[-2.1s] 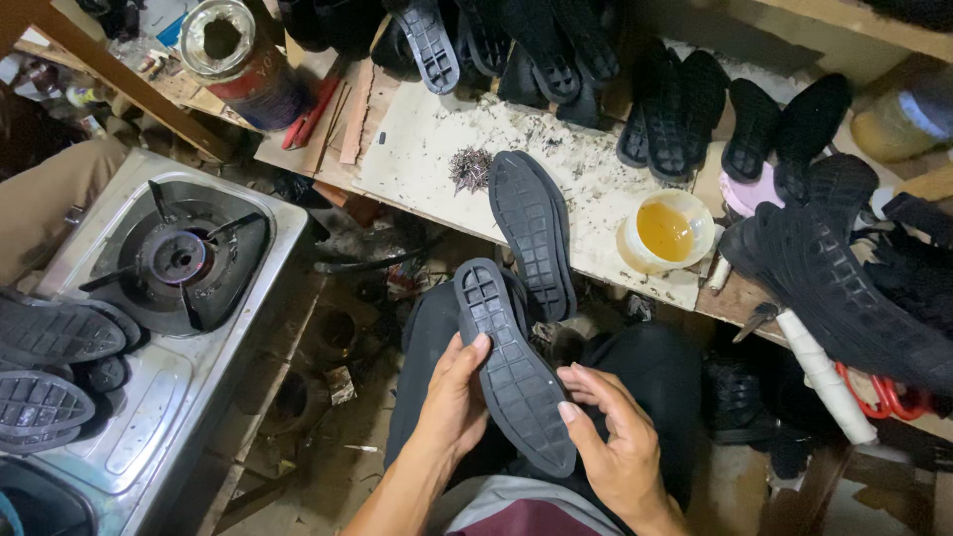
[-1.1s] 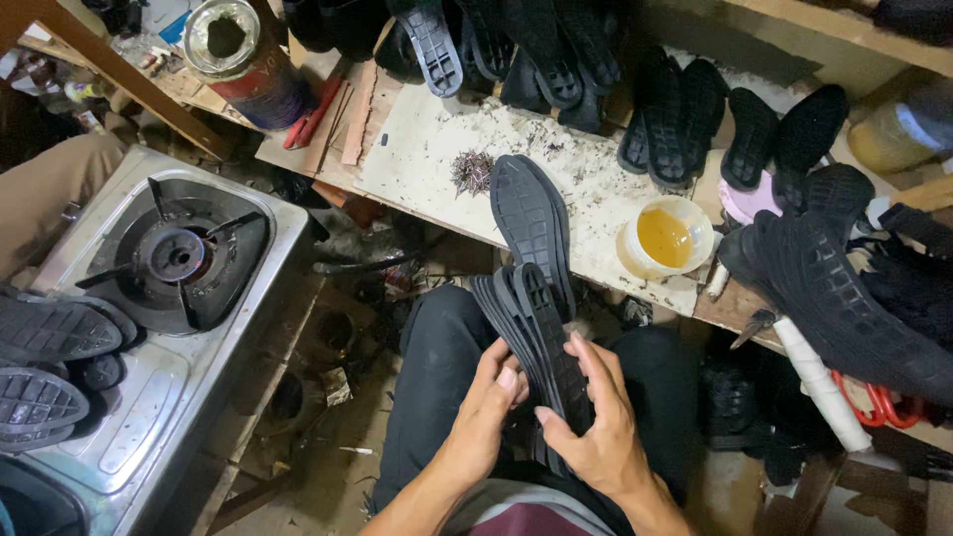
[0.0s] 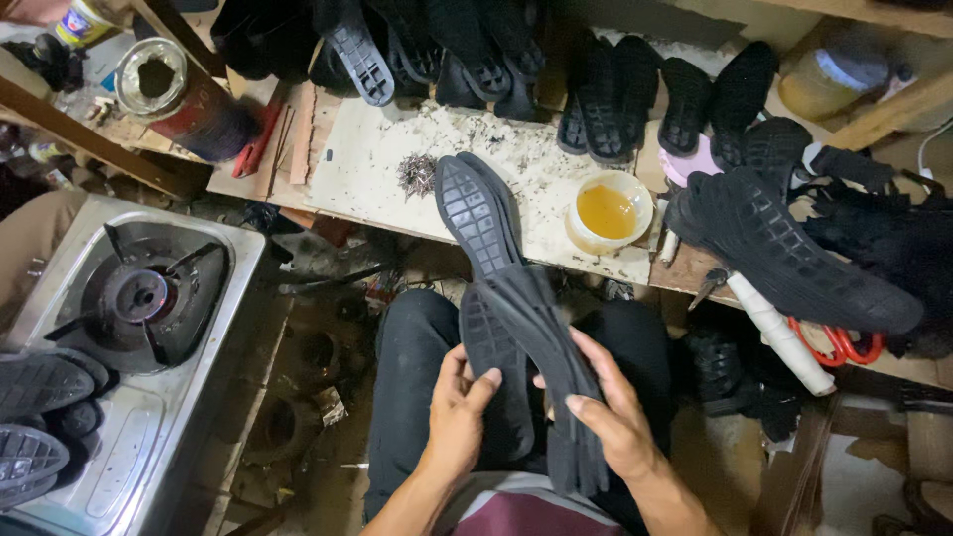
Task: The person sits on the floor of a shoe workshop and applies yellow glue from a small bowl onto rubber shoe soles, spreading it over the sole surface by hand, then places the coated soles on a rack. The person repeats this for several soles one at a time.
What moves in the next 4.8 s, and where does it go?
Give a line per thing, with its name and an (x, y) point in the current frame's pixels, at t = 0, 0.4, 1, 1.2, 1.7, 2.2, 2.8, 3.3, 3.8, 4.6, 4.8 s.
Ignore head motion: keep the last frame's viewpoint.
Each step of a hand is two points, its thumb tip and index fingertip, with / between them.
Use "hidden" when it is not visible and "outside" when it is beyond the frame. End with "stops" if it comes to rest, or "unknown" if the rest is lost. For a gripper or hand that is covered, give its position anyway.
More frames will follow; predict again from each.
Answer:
stack of black rubber soles: (557, 372) (611, 424) outside outside (680, 501) (667, 479) stops
black rubber sole: (494, 365) (476, 265) (437, 244) (433, 250) (428, 236) (436, 233) (460, 205) (472, 199) (450, 207) stops
small pile of black rubber soles: (479, 216) (479, 216) (489, 253) (482, 271) (473, 258) (469, 249) (464, 218) (475, 202) (456, 209) stops
fanned stack of black rubber soles: (789, 253) (789, 253) (789, 253) (789, 253) (789, 253) (789, 253) (789, 253) (789, 253) (721, 249) stops
left hand: (495, 373)/(485, 343) (483, 263)/(472, 240) (466, 252)/(443, 231) (460, 254)/(446, 235) (446, 255)/(446, 251) (457, 230)/(443, 201) (483, 196)/(471, 169) (489, 197)/(479, 160) (651, 310)/(651, 288) (673, 264)/(673, 242) (666, 264)/(663, 240)
right hand: (575, 399)/(571, 333) (637, 454)/(634, 388) outside/(678, 524) outside/(661, 532) (643, 521)/(680, 503) outside/(609, 510) (617, 460)/(626, 428) (748, 309)/(781, 271) (737, 252)/(753, 207) (716, 298)/(721, 215) (721, 287)/(725, 208)

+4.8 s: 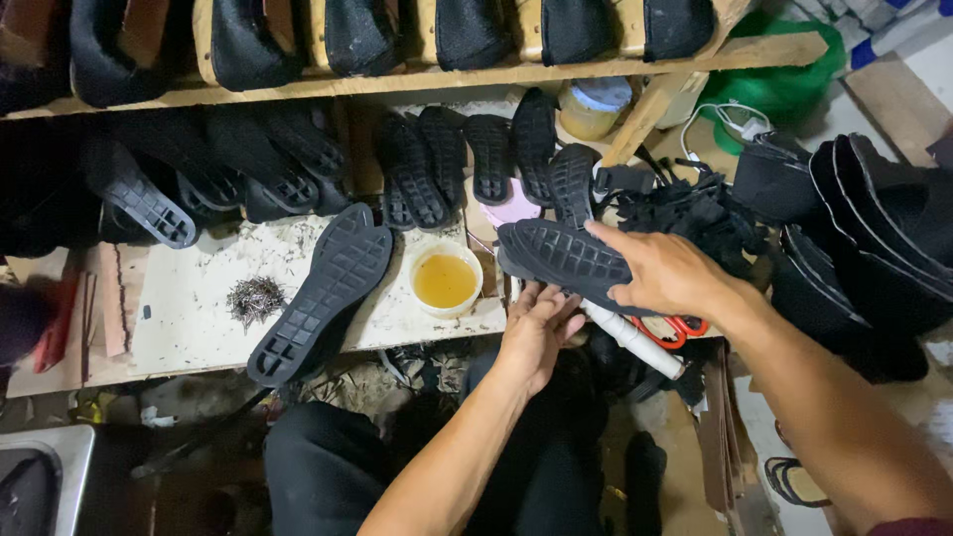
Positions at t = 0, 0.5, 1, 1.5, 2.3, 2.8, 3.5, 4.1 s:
black rubber sole: hidden (581, 280) (522, 353) (477, 462) (478, 461) (485, 504) (451, 495) (445, 499)
fanned stack of black rubber soles: (596, 266) (604, 260) (581, 268) (581, 259) (583, 251) (499, 477) outside (674, 531)
left hand: (559, 292)/(550, 265) (564, 309)/(561, 271) (533, 358)/(542, 331) (479, 457)/(497, 438) (480, 455)/(494, 429) (461, 469)/(481, 448) (467, 513)/(463, 480) (459, 528)/(456, 485)
right hand: (616, 297)/(591, 220) (624, 282)/(612, 203) (586, 343)/(587, 261) (600, 294)/(584, 217) (616, 286)/(608, 221) (528, 487)/(541, 422) outside outside/(644, 531)

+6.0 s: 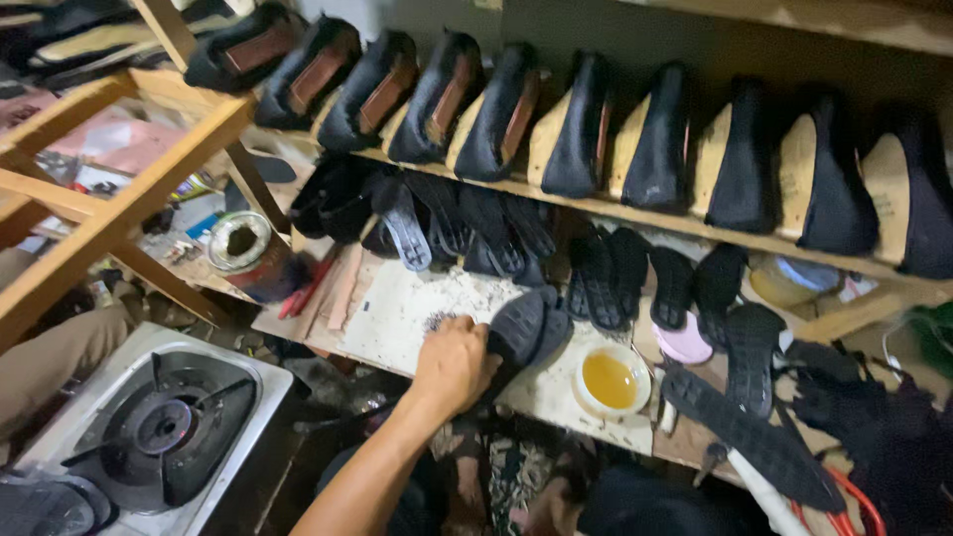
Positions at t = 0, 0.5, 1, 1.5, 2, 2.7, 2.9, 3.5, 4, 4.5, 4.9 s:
black rubber sole: (503, 339) (470, 336) (509, 504) (510, 506) (541, 511) (536, 456) (547, 460) (526, 462) (545, 448) (530, 405) (530, 421)
left hand: (499, 369)/(482, 341) (479, 370)/(451, 316) (526, 525)/(521, 488) (509, 497)/(523, 490) (544, 487)/(563, 474) (530, 430)/(544, 417) (547, 466)/(556, 443) (530, 497)/(541, 445) (545, 480)/(557, 428) (549, 439)/(547, 394) (556, 488)/(563, 443)

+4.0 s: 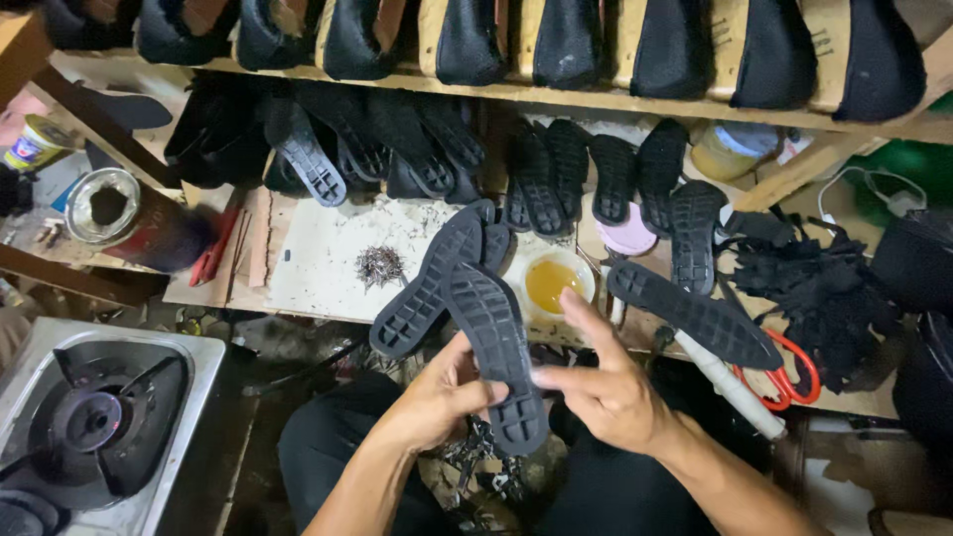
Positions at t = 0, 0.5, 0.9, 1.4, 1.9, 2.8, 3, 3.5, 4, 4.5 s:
black rubber sole: (496, 357) (474, 318) (478, 334) (505, 411) (493, 416) (506, 397) (511, 377) (496, 374) (514, 372) (506, 328)
left hand: (498, 388)/(506, 336) (497, 348)/(491, 303) (510, 394)/(514, 349) (504, 421)/(512, 370) (486, 414)/(491, 365) (505, 385)/(506, 350) (507, 410)/(514, 353) (494, 414)/(510, 354) (510, 402)/(518, 333) (512, 367)/(506, 298)
right hand: (557, 388)/(532, 385) (561, 382)/(535, 375) (569, 374)/(582, 309) (540, 328)/(542, 288) (562, 325)/(573, 315) (554, 413)/(533, 397) (555, 409)/(542, 371) (570, 390)/(540, 373) (568, 396)/(546, 383) (571, 380)/(541, 362)

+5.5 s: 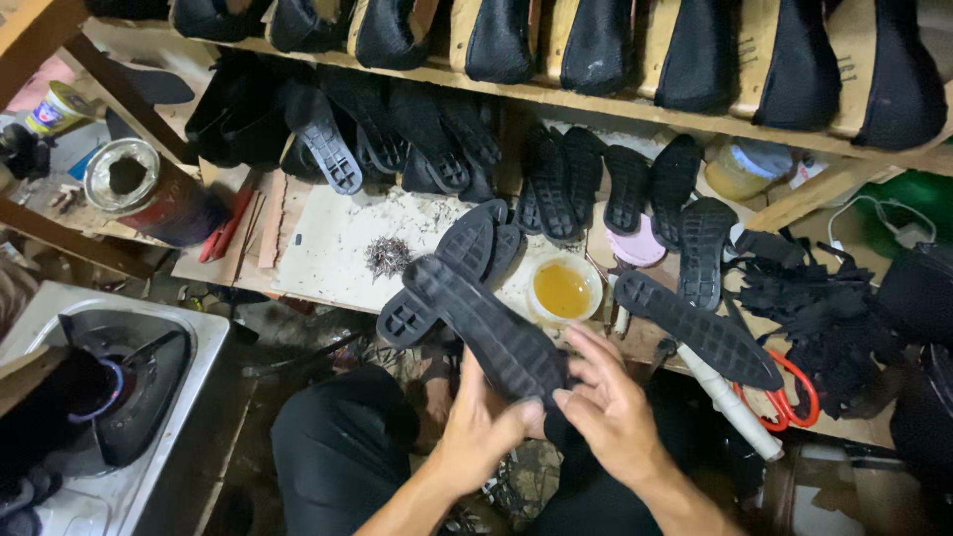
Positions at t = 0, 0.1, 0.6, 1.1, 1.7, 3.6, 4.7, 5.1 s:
black rubber sole: (442, 268) (442, 268) (442, 268) (442, 268) (442, 268) (442, 268) (386, 386) (463, 419)
black rubber sole: (485, 335) (499, 359) (471, 430) (485, 415) (482, 388) outside stops
left hand: (517, 397)/(494, 326) (481, 413)/(502, 359) (396, 399)/(475, 378) (389, 384)/(500, 352) (386, 358)/(488, 321) (173, 51)/(152, 2) (411, 391)/(415, 375) (464, 389)/(481, 376)
right hand: (570, 395)/(576, 334) (576, 391)/(578, 320) (548, 329)/(560, 284) (553, 392)/(529, 359) (484, 483)/(477, 429) (517, 399)/(523, 369) (550, 321)/(569, 308) (543, 392)/(519, 356)

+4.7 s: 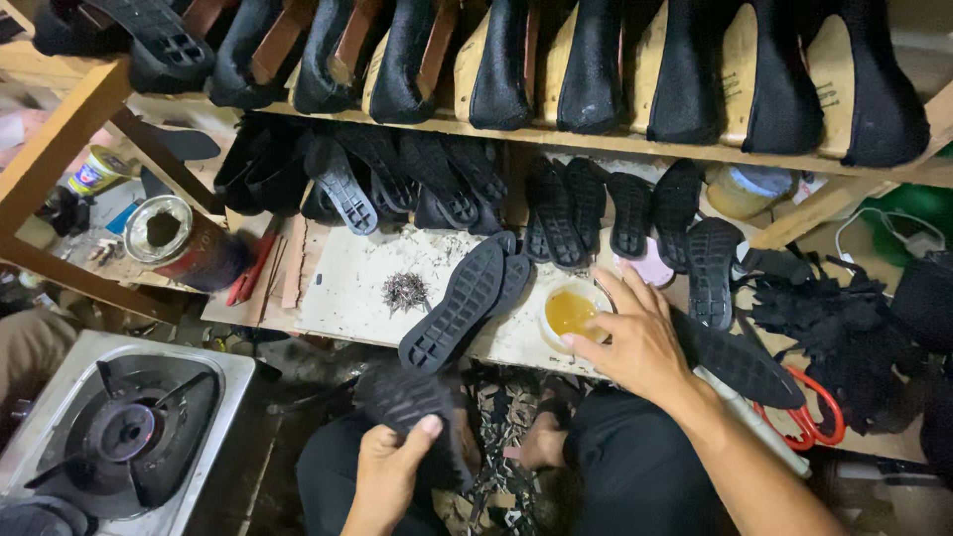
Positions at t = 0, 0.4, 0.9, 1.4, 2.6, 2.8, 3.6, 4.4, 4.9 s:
black rubber sole: (412, 417) (492, 447) (499, 444) (494, 386) (495, 393) (479, 360) (481, 380) (503, 433) (516, 437)
left hand: (437, 420)/(440, 404) (491, 416)/(507, 402) (494, 405)/(512, 390) (500, 405)/(505, 369) (499, 425)/(510, 376) (492, 406)/(498, 352) (492, 425)/(507, 387) (496, 423)/(504, 381) (513, 430)/(531, 376)
right hand: (572, 344)/(590, 329) (571, 415)/(545, 380) (562, 411)/(539, 400) (538, 434)/(531, 381) (555, 412)/(527, 406) (547, 428)/(520, 429) (571, 388)/(577, 320) (569, 345)/(582, 325) (579, 379)/(547, 354)

